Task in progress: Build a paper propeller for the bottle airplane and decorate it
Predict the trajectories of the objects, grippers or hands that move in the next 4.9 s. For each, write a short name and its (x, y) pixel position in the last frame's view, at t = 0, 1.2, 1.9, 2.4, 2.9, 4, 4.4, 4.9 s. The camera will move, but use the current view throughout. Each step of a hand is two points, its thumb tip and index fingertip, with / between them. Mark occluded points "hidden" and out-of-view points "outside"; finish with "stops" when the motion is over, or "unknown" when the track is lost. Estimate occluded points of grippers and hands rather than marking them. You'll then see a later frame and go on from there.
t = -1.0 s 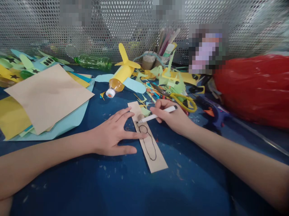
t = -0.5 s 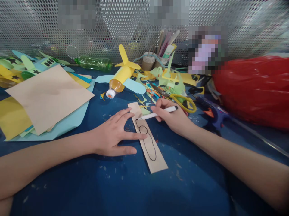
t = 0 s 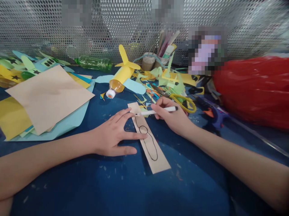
white marker pen: (157, 112) (157, 112) (156, 111) (157, 110) (157, 109) (162, 111) (162, 111) (163, 113)
left hand: (137, 152)/(147, 137) (136, 151)/(137, 127) unknown
right hand: (149, 104)/(159, 111) (149, 105)/(159, 112) (149, 104)/(158, 111) (150, 102)/(158, 109) (150, 102)/(158, 108) (155, 106)/(165, 110) (156, 107)/(165, 111) (156, 109)/(167, 112)

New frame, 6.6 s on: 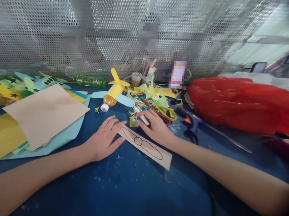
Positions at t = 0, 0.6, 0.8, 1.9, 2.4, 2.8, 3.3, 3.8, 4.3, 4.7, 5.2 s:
beige paper strip with propeller outline: (144, 145) (143, 148) (143, 147) (145, 140) (142, 134) (142, 135) (142, 136) (142, 136) (145, 135) (132, 128) (135, 115)
white marker pen: (142, 117) (144, 113) (146, 110) (170, 103) (179, 94) (172, 101) (171, 103) hidden hidden hidden (172, 104)
scissors with red and yellow handles: (158, 110) (158, 110) (158, 110) (158, 110) (158, 110) (158, 110) (158, 110) (158, 110) (160, 111) (166, 95) (154, 109)
left hand: (124, 138)/(126, 123) (123, 135)/(124, 127) (122, 135)/(124, 126) (123, 135)/(125, 129) (124, 136)/(125, 131) (124, 137)/(125, 131) (120, 135)/(124, 131) (132, 132)/(127, 134) (145, 138)/(144, 133) (137, 119)/(136, 117) (134, 105)/(134, 106)
right hand: (139, 120)/(137, 117) (140, 118)/(140, 112) (144, 116)/(142, 112) (173, 104)/(167, 100) (177, 97)/(176, 93) (171, 99)/(170, 99) (169, 98)/(176, 106) (162, 110)/(165, 111) (164, 113)/(166, 112) (156, 102)/(157, 108) (139, 112)/(143, 120)

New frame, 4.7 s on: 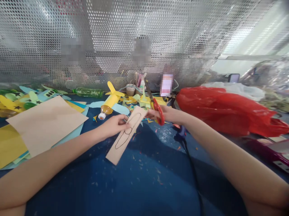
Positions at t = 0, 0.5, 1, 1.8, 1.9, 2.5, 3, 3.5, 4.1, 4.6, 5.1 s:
beige paper strip with propeller outline: (127, 134) (129, 122) (122, 118) (118, 112) (117, 111) (122, 108) stops
scissors with red and yellow handles: (154, 104) (142, 116) (152, 105) (139, 119) (138, 121) (133, 122) stops
left hand: (131, 126)/(130, 124) (128, 113)/(128, 114) (123, 113)/(123, 112) (118, 106)/(119, 108) (117, 106)/(119, 107) (121, 111)/(120, 104) (122, 111)/(117, 101) stops
right hand: (146, 110)/(149, 115) (131, 119)/(136, 126) (151, 114)/(157, 105) (137, 115)/(139, 126) (134, 119)/(139, 130) (132, 122)/(145, 132) (130, 124)/(144, 133) (130, 124)/(143, 133) (134, 126)/(146, 133) stops

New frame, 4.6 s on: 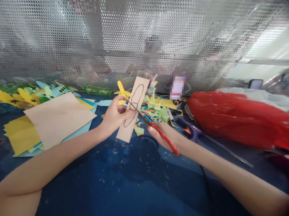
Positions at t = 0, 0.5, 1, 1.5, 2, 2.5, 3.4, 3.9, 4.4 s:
beige paper strip with propeller outline: (133, 109) (134, 108) (136, 113) stops
left hand: (133, 111)/(127, 101) (133, 110)/(128, 100) (138, 113)/(134, 106) (138, 114)/(132, 106) (138, 114)/(132, 106) (138, 113)/(134, 108) (136, 108)/(137, 109) stops
right hand: (147, 127)/(156, 134) (147, 127)/(155, 134) (147, 123)/(149, 134) (147, 124)/(155, 135) unknown

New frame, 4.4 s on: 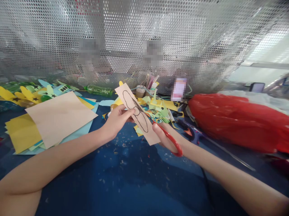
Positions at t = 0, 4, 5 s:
beige paper strip with propeller outline: (138, 114) (143, 120) (144, 122)
right hand: (148, 123)/(158, 136) (151, 121)/(143, 132) (151, 121)/(155, 137)

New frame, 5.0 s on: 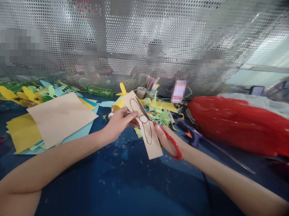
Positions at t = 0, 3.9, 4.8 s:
left hand: (140, 111)/(139, 114) (135, 105)/(137, 112) (141, 112)/(139, 121)

